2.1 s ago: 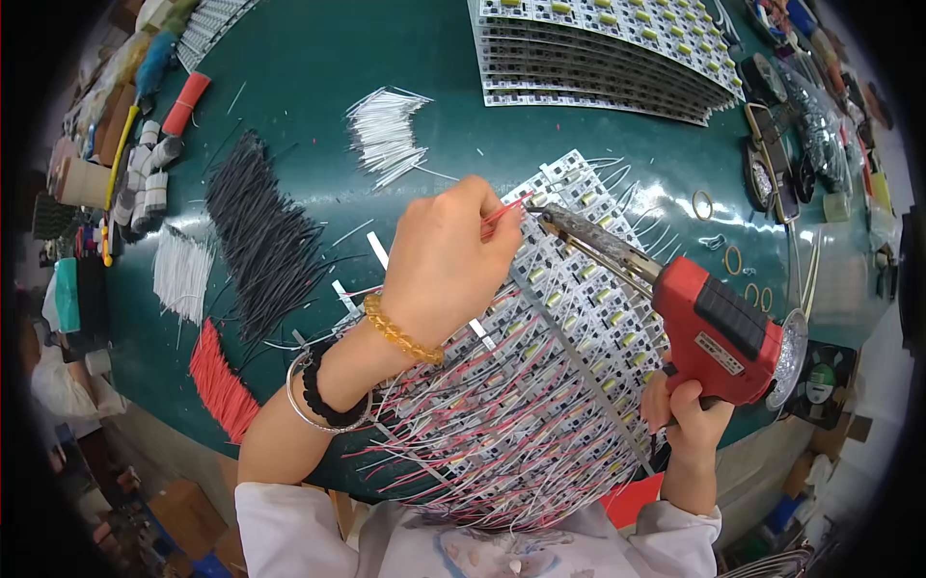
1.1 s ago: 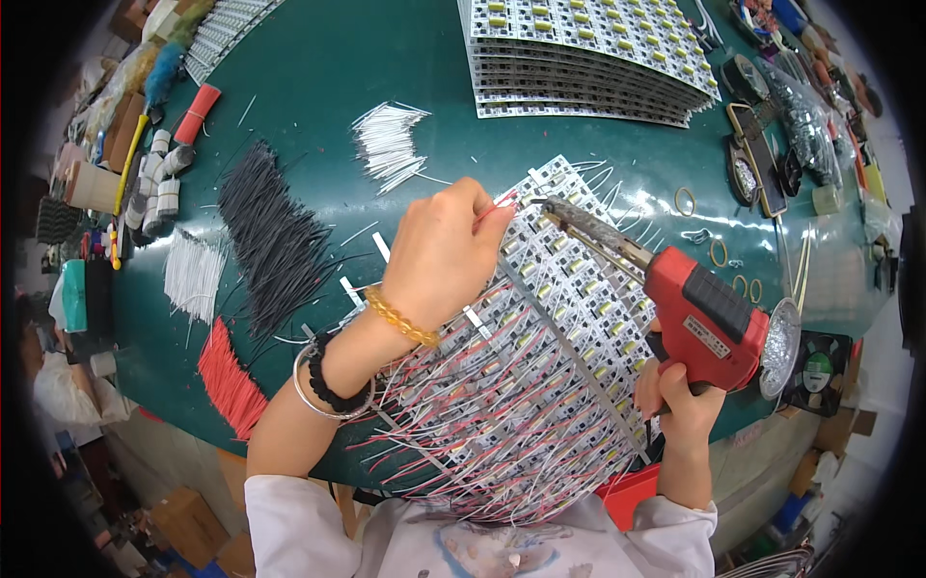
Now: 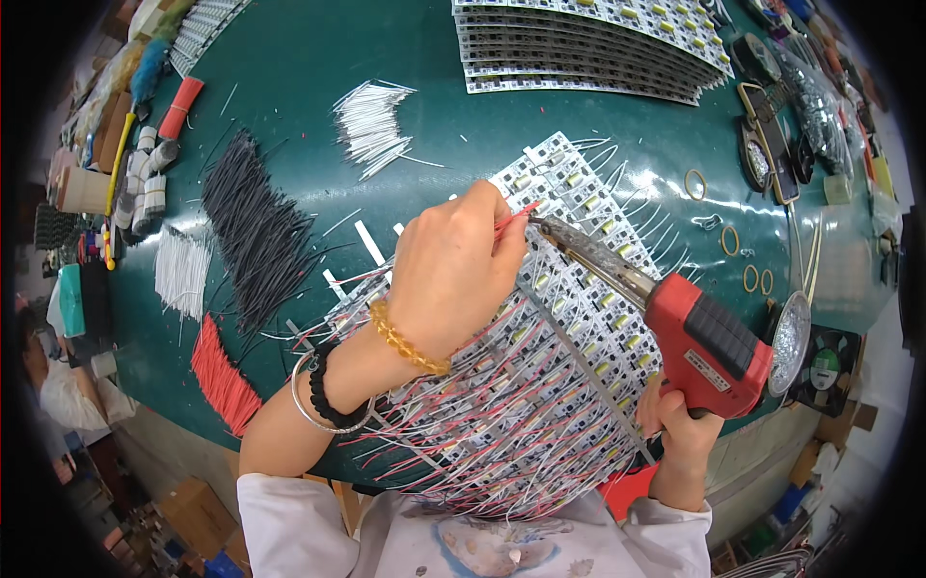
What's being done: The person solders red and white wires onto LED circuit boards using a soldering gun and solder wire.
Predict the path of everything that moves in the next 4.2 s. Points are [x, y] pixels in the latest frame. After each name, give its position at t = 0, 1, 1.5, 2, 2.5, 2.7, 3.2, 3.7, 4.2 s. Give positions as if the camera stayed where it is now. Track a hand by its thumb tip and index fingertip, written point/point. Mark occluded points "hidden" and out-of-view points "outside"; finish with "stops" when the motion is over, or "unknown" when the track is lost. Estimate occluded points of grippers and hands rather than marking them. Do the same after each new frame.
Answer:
red soldering gun: [686, 322] [710, 338] [758, 361] [704, 343] [695, 345] [690, 346] [692, 353] [724, 363] [717, 371]
small bunch of red wires: [511, 218] [512, 218] [490, 175] [524, 241] [529, 246] [526, 246] [526, 242] [524, 237] [547, 270]
left hand: [520, 220]/[494, 228] [520, 218]/[495, 224] [497, 191]/[471, 208] [534, 242]/[507, 253] [534, 251]/[515, 258] [532, 249]/[510, 258] [537, 246]/[511, 257] [527, 240]/[507, 244] [547, 269]/[529, 280]
right hand: [671, 392]/[665, 351] [679, 413]/[690, 354] [746, 437]/[729, 371] [701, 414]/[681, 363] [669, 420]/[673, 378] [661, 425]/[666, 385] [653, 431]/[664, 393] [701, 439]/[696, 383] [714, 444]/[696, 381]

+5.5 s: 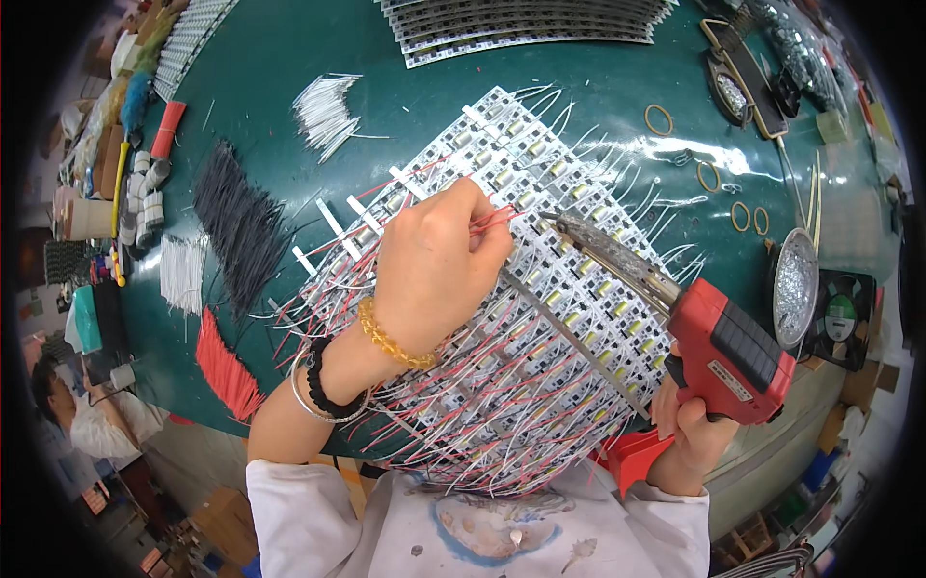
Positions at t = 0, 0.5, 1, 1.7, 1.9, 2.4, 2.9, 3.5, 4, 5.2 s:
red soldering gun: [706, 328] [717, 346] [710, 337] [713, 336] [710, 334] [728, 353] [711, 360] [715, 362] [716, 364] [703, 388]
small bunch of red wires: [492, 220] [511, 244] [509, 242] [518, 240] [516, 241] [532, 264] [534, 261] [534, 258] [534, 256] [538, 294]
left hand: [493, 217]/[478, 224] [521, 244]/[502, 250] [521, 244]/[499, 253] [523, 243]/[501, 249] [521, 241]/[499, 250] [541, 269]/[528, 265] [543, 265]/[526, 269] [542, 263]/[522, 266] [538, 262]/[521, 266] [556, 287]/[542, 288]
right hand: [681, 412]/[683, 359] [707, 433]/[698, 356] [687, 424]/[693, 356] [691, 421]/[701, 353] [690, 418]/[698, 349] [720, 431]/[706, 359] [702, 434]/[689, 379] [707, 437]/[693, 373] [704, 440]/[693, 375] [701, 453]/[682, 398]

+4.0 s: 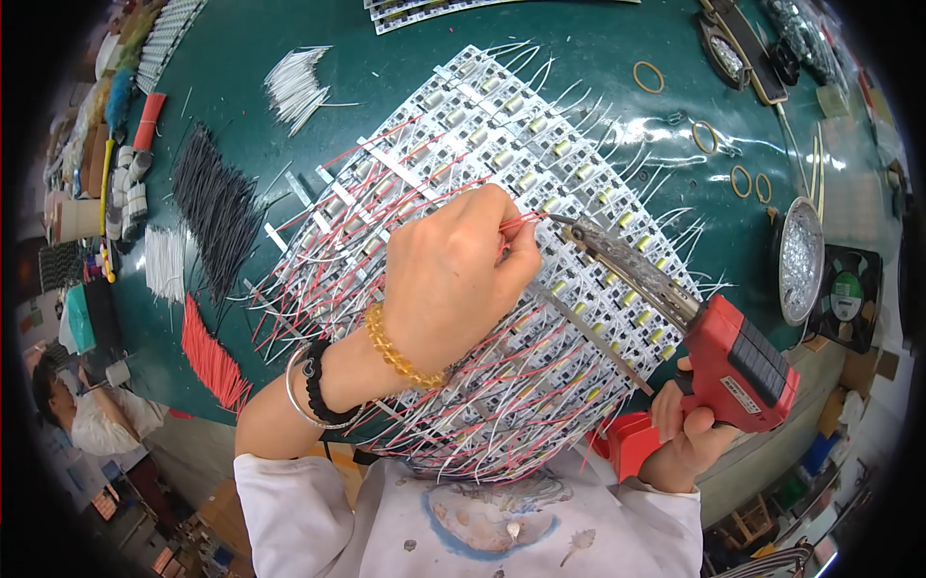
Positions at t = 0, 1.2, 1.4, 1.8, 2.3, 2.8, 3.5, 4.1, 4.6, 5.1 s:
red soldering gun: [719, 340] [705, 367] [697, 379] [715, 378] [722, 396] [698, 397] [715, 392] [753, 352] [738, 389] [727, 421]
small bunch of red wires: [515, 223] [521, 263] [522, 265] [522, 258] [578, 272] [575, 273] hidden hidden hidden hidden
small bunch of red wires: hidden hidden hidden hidden hidden hidden hidden [202, 359] [185, 376] [596, 295]
left hand: [521, 229]/[502, 233] [541, 255]/[526, 256] [542, 254]/[527, 256] [542, 254]/[526, 252] [555, 277]/[562, 281] [556, 274]/[552, 282] [553, 279]/[546, 279] [209, 352]/[202, 350] [184, 358]/[185, 357] [588, 303]/[567, 316]
right hand: [707, 423]/[694, 352] [703, 437]/[682, 377] [655, 424]/[674, 392] [693, 453]/[690, 376] [699, 470]/[671, 421] [700, 441]/[657, 419] [690, 459]/[683, 381] [737, 390]/[719, 337] [708, 453]/[700, 380] [697, 485]/[693, 409]

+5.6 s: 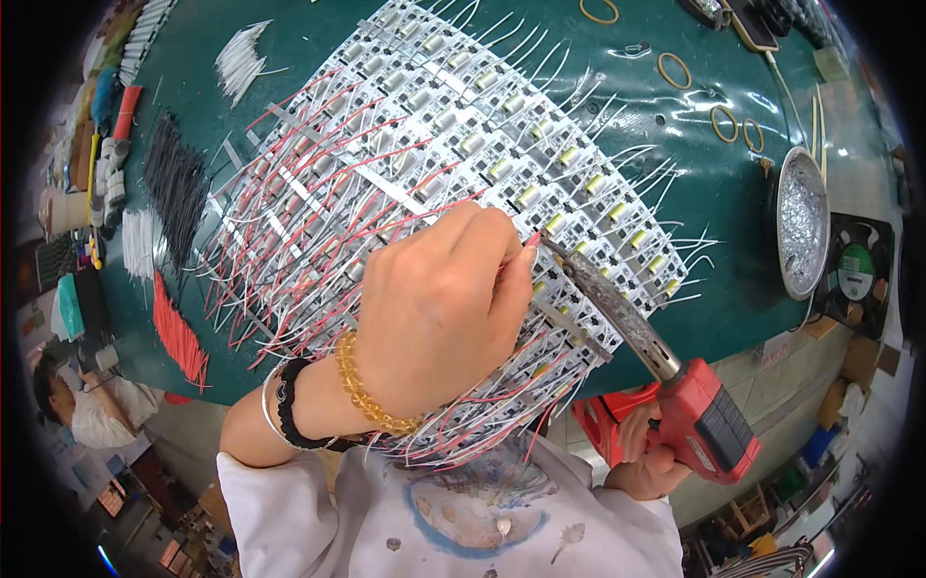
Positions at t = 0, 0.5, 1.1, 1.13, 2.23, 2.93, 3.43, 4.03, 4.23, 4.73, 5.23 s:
red soldering gun: [692, 394] [699, 412] [717, 422] [718, 423] [695, 423] [692, 431] [693, 426] [700, 428] [705, 432] [711, 448] [686, 440]
small bunch of red wires: [531, 241] [527, 241] [567, 274] [566, 268] [550, 269] [577, 295] [577, 292] [577, 290] [527, 308] [615, 341] [596, 319]
left hand: [520, 254]/[493, 270] [521, 251]/[494, 265] [541, 283]/[528, 290] [543, 282]/[530, 287] [546, 278]/[518, 293] [556, 296]/[549, 313] [559, 291]/[540, 304] [561, 290]/[539, 298] [564, 313]/[560, 304] [571, 332]/[586, 335] [570, 322]/[578, 327]
right hand: [639, 459]/[647, 429] [665, 479]/[660, 422] [683, 493]/[684, 405] [683, 495]/[683, 406] [656, 493]/[647, 444] [658, 492]/[640, 477] [664, 486]/[646, 466] [669, 494]/[639, 472] [667, 501]/[664, 422] [677, 511]/[682, 429] [655, 482]/[646, 475]

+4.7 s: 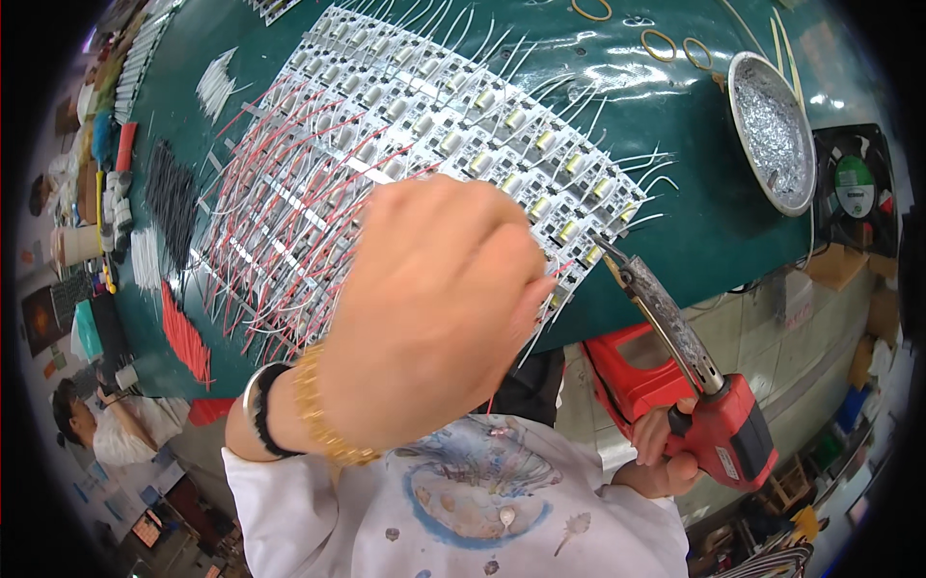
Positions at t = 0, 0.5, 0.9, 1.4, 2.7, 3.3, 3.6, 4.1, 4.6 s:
red soldering gun: [721, 405] [694, 400] [710, 400] [703, 383] [764, 321] [743, 349] [744, 348] [721, 399] [697, 413]
single red wire: hidden hidden hidden hidden hidden [212, 345] [207, 347] [436, 317] [576, 262]
left hand: [514, 268]/[519, 262] [524, 267]/[526, 266] [529, 263]/[528, 262] [538, 255]/[533, 259] [216, 369]/[206, 361] [203, 358]/[199, 357] [188, 354]/[187, 353] [415, 331]/[409, 322] [554, 274]/[556, 274]
right hand: [687, 480]/[685, 386] [661, 449]/[654, 444] [685, 470]/[681, 388] [667, 455]/[670, 392] [724, 389]/[709, 328] [696, 402]/[710, 344] [714, 392]/[702, 330] [682, 469]/[688, 382] [656, 487]/[663, 415]

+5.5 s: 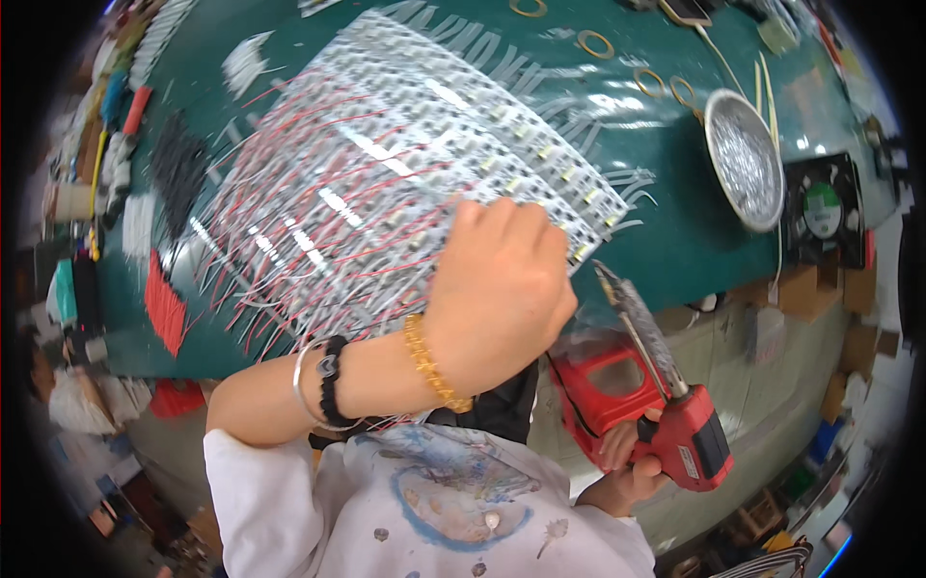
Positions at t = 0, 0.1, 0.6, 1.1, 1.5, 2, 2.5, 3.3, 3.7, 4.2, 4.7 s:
red soldering gun: [686, 413] [695, 404] [769, 329] [846, 248] [810, 227] [811, 232] outside [509, 61] [513, 67] [505, 78] [508, 77]
small bunch of white wires: hidden hidden hidden hidden [151, 210] [123, 152] [310, 48] [325, 90] stops
left hand: [551, 272]/[547, 268] [558, 278]/[550, 272] [201, 177]/[193, 171] [170, 187]/[163, 184] [154, 210]/[152, 215] [123, 159]/[126, 162] [309, 60]/[305, 68] [336, 80]/[324, 93] [334, 81]/[321, 95] stops
right hand: [644, 479]/[645, 402] [664, 465]/[670, 391] [709, 361]/[743, 346] [773, 311]/[825, 293] [726, 287]/[826, 294] [767, 280]/[787, 240] [581, 66]/[588, 46] [486, 111]/[516, 108] [501, 124]/[514, 127] [491, 132]/[509, 139] [482, 135]/[506, 132]

